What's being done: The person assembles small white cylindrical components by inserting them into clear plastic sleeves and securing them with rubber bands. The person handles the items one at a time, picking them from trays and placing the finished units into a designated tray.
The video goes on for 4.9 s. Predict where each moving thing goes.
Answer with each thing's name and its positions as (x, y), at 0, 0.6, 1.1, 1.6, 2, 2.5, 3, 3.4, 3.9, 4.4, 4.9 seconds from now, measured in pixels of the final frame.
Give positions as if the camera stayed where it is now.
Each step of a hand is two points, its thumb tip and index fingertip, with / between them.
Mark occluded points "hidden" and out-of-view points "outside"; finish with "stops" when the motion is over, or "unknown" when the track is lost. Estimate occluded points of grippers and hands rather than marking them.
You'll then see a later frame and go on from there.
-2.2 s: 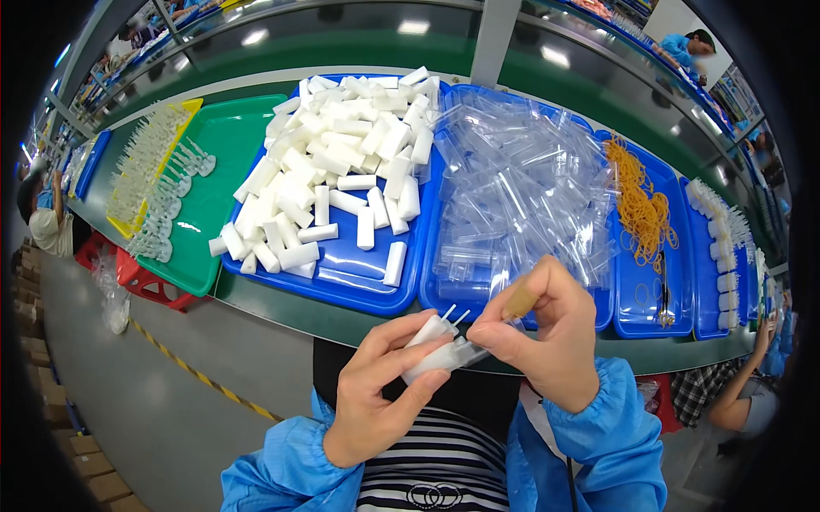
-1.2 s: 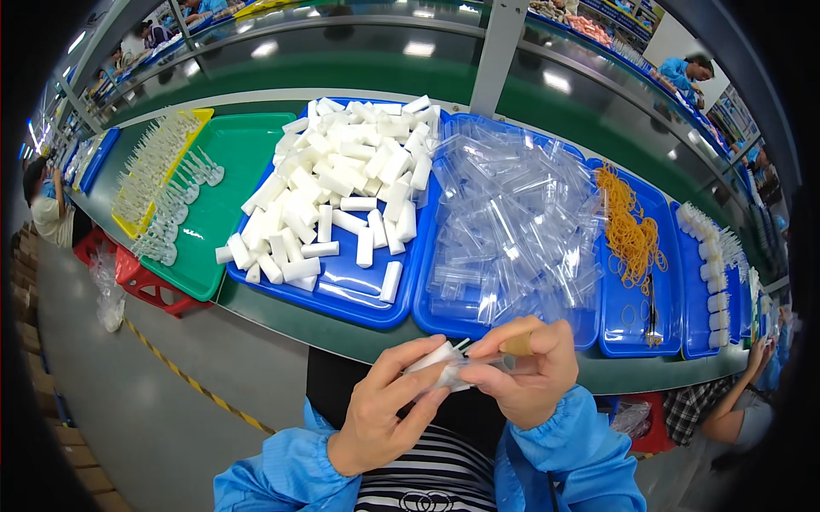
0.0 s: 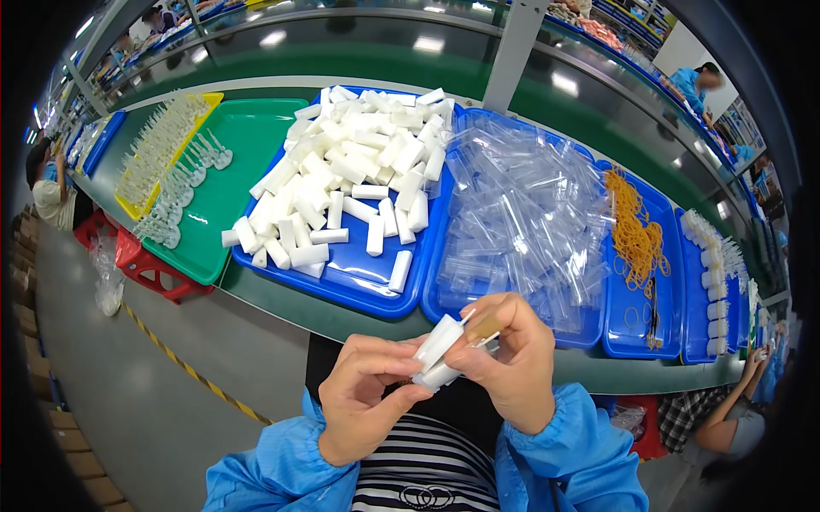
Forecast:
bundle of white components on a pronged holder: (441, 353) (425, 340) (432, 349) (449, 355) (430, 368) (413, 341) (420, 342) (419, 344) (419, 348) (413, 345) (413, 340)
clear plastic sleeve: hidden hidden hidden hidden hidden hidden (482, 315) (478, 324) (467, 345) (463, 357) (451, 351)
left hand: (427, 393)/(412, 361) (388, 367)/(386, 332) (412, 388)/(391, 350) (435, 398)/(422, 350) (418, 399)/(423, 362) (408, 368)/(408, 335) (414, 366)/(415, 335) (416, 367)/(415, 337) (419, 370)/(417, 343) (425, 374)/(422, 355) (414, 368)/(419, 342)
right hand: (446, 352)/(470, 333) (450, 379)/(468, 333) (459, 389)/(470, 365) (461, 389)/(466, 355) (455, 396)/(449, 362) (474, 290)/(462, 262) (481, 320)/(493, 273) (485, 335)/(502, 280) (461, 360)/(467, 327) (456, 373)/(467, 344) (453, 364)/(459, 328)

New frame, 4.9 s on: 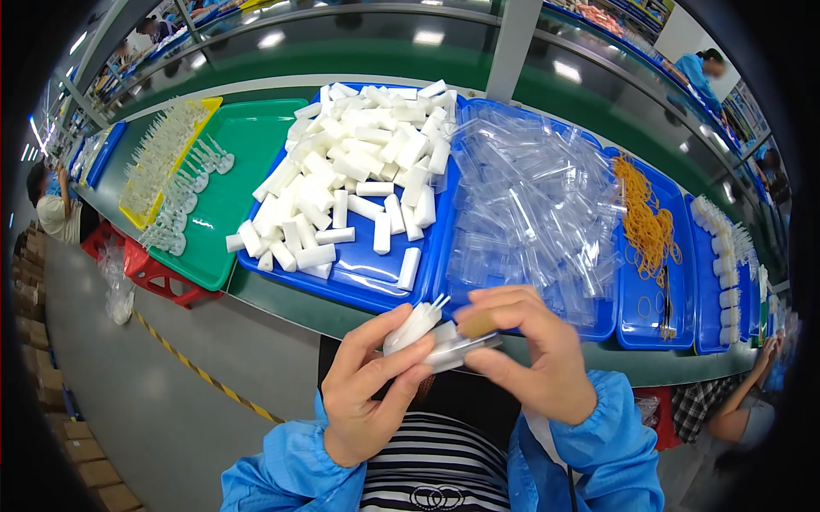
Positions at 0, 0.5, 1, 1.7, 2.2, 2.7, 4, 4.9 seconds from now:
bundle of white components on a pronged holder: (424, 339) (447, 359) (434, 373) (421, 342) (425, 341) (427, 350) (450, 378) (435, 345)
clear plastic sleeve: (464, 349) (459, 376) hidden hidden hidden hidden hidden hidden
clear plastic sleeve: hidden hidden hidden (495, 280) (477, 331) (471, 363) hidden hidden
left hand: (426, 368)/(430, 341) (425, 394)/(407, 374) (427, 406)/(432, 367) (413, 367)/(413, 332) (420, 367)/(419, 334) (427, 370)/(426, 348) (438, 412)/(435, 365) (430, 374)/(432, 340)
right hand: (466, 363)/(471, 326) (467, 387)/(484, 341) (481, 382)/(484, 350) (487, 288)/(493, 242) (472, 343)/(494, 298) (457, 378)/(471, 346) (468, 416)/(479, 379) (509, 297)/(515, 239)

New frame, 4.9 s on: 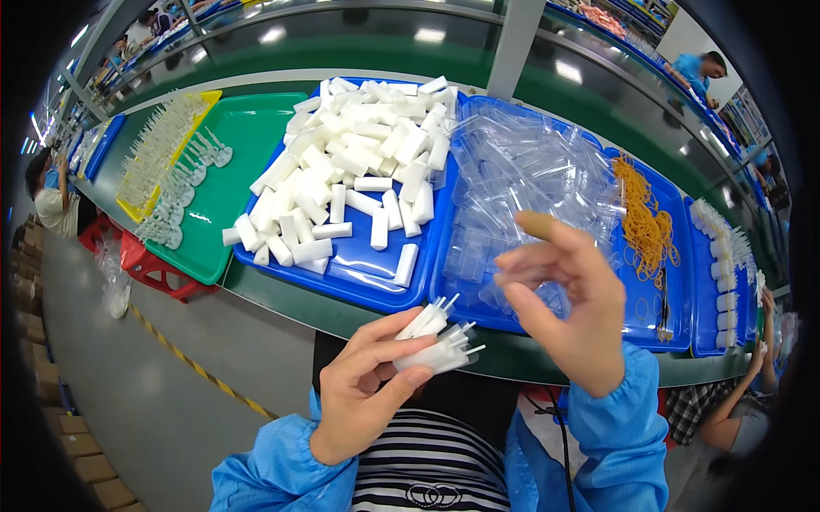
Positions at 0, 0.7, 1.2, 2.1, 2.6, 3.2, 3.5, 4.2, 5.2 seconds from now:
bundle of white components on a pronged holder: (432, 342) (428, 343) (434, 355) (430, 352) (424, 347) (432, 346) (438, 351) (440, 356) (425, 347)
clear plastic sleeve: (515, 283) (476, 340) (473, 371) (460, 366) (466, 349) (463, 357) (465, 362) hidden hidden
left hand: (427, 372)/(429, 337) (424, 369)/(428, 338) (433, 380)/(433, 361) (432, 378)/(434, 351) (428, 374)/(426, 347) (432, 375)/(438, 341) (425, 386)/(411, 345) (419, 387)/(418, 352) (414, 370)/(414, 343)
right hand: (508, 295)/(515, 236) (474, 352)/(500, 312) (456, 388)/(481, 369) (450, 385)/(468, 360) (463, 359)/(482, 331) (457, 365)/(475, 334) (472, 364)/(489, 328) (451, 391)/(468, 356) (508, 248)/(486, 220)

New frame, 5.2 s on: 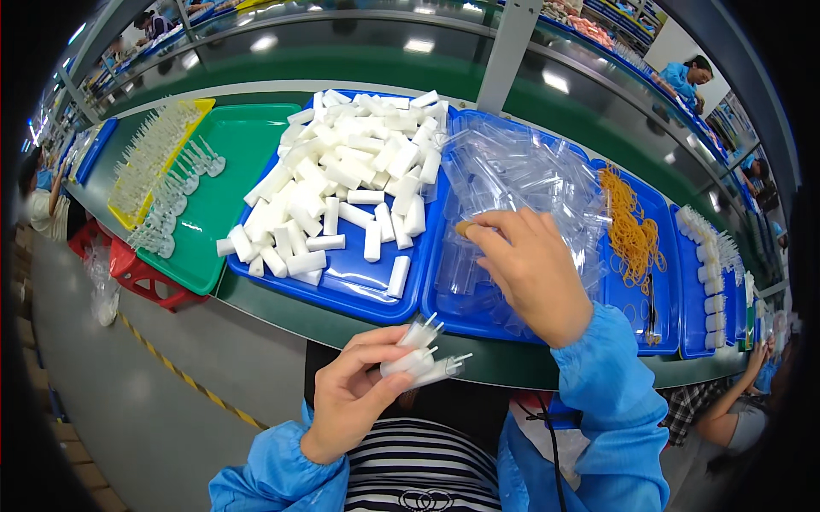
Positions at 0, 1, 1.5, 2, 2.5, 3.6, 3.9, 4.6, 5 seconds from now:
bundle of white components on a pronged holder: (418, 356) (423, 351) (425, 355) (429, 369) (431, 348) (440, 365) (440, 363) (434, 372) (440, 384)
clear plastic sleeve: hidden (500, 329) (470, 364) (472, 379) (462, 357) hidden hidden hidden hidden
left hand: (407, 379)/(407, 352) (419, 376)/(419, 347) (425, 376)/(425, 352) (437, 394)/(438, 376) (424, 382)/(429, 344) (434, 384)/(432, 337) (427, 372)/(441, 340) (461, 395)/(455, 349) (470, 408)/(461, 359)
right hand: (496, 259)/(474, 233) (508, 337)/(507, 307) (469, 374)/(480, 347) (466, 390)/(485, 371) (477, 363)/(486, 330) (451, 394)/(455, 335) (450, 394)/(462, 336) (454, 404)/(461, 349) (451, 404)/(451, 353)

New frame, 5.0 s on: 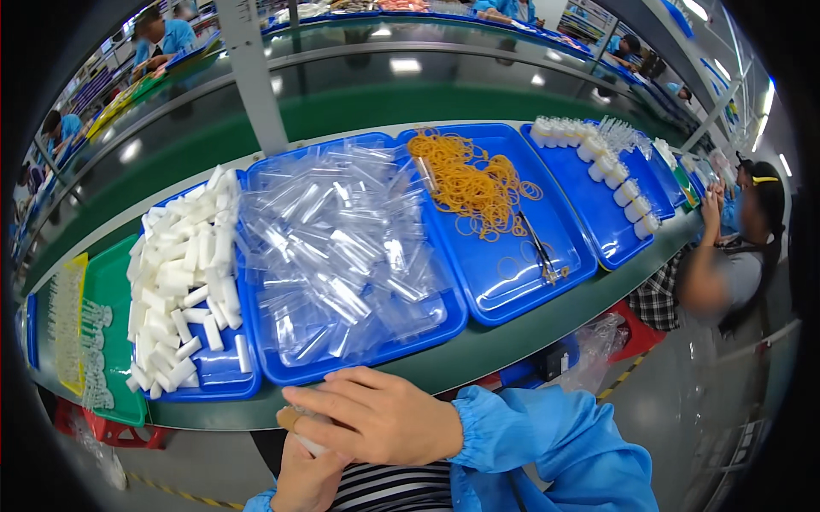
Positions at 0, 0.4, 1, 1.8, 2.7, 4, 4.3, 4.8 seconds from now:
bundle of white components on a pronged holder: (311, 435) (316, 423) (340, 423) (355, 448) (360, 446) (362, 445) (357, 443) (351, 438)
metal tweezers with black tips: (537, 246) (537, 246) (594, 187) (355, 415) (387, 422) (396, 396) (397, 399) (407, 416)
left hand: (353, 447)/(336, 400) (366, 435)/(349, 412) (380, 439)/(377, 431) (389, 468)/(385, 460) (394, 469)/(390, 465) (391, 461)/(377, 428) (386, 460)/(353, 424) (381, 450)/(352, 416)
right hand: (333, 448)/(291, 410) (530, 234)/(538, 222) (600, 187)/(595, 187) (357, 420)/(359, 406) (374, 431)/(375, 432) (395, 402)/(409, 371) (396, 404)/(409, 365) (381, 422)/(384, 422)

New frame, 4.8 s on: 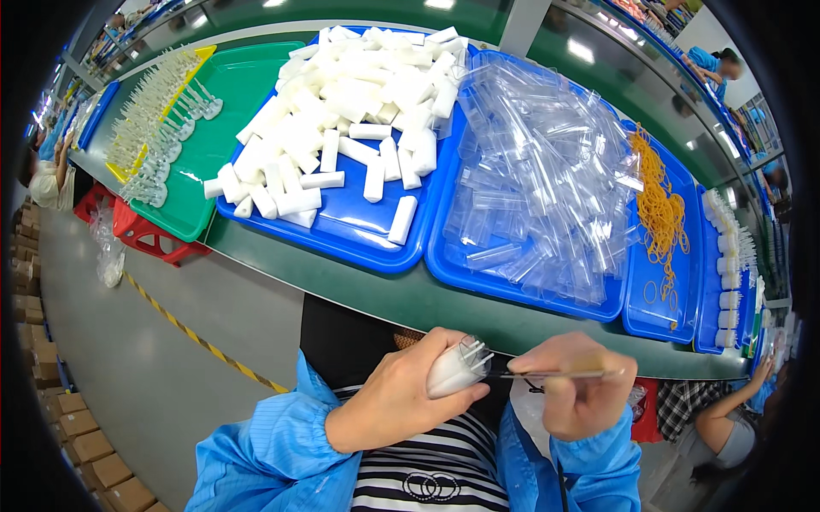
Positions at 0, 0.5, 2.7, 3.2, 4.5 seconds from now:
bundle of white components on a pronged holder: (457, 367) (452, 370) (482, 351) (438, 361) (436, 329)
metal tweezers with black tips: (559, 374) (562, 350) hidden (663, 289) hidden
orange rubber band: hidden hidden hidden (663, 251) (500, 320)
left hand: (484, 394)/(472, 345) (472, 387)/(457, 347) (503, 382)/(499, 340) (471, 387)/(466, 356) (494, 342)/(473, 319)
right hand: (538, 369)/(539, 370) (572, 353)/(593, 314) (687, 254)/(695, 238) (673, 254)/(677, 246) (508, 332)/(516, 320)

